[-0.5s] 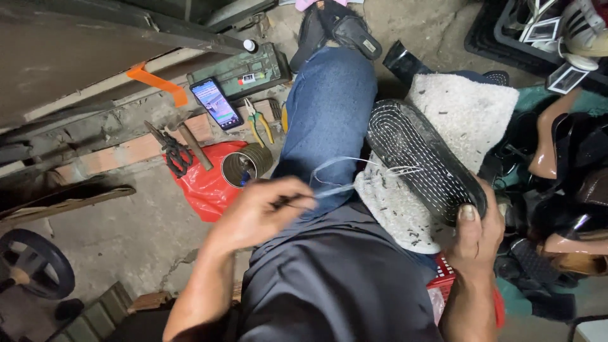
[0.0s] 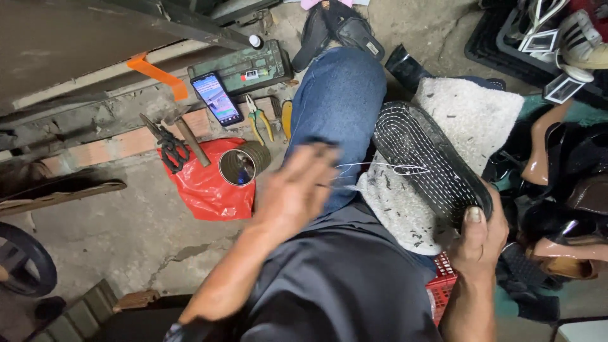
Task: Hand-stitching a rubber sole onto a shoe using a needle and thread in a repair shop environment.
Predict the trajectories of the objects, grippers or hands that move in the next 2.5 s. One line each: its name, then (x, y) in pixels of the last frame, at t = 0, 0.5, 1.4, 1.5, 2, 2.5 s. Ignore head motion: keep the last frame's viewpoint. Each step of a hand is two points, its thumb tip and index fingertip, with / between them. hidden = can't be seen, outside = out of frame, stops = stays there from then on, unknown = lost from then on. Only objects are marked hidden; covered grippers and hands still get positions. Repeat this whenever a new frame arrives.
stitching awl needle: (321, 144) (398, 220) (407, 225) stops
white stitching thread: (361, 165) (323, 175) (325, 170) stops
left hand: (326, 177)/(338, 149) (389, 207)/(406, 184) (396, 213)/(416, 180) stops
right hand: (473, 211)/(468, 177) (470, 209)/(467, 177) (500, 201)/(487, 183) (538, 192)/(523, 198) (434, 196)/(463, 163) (467, 199)/(460, 205)

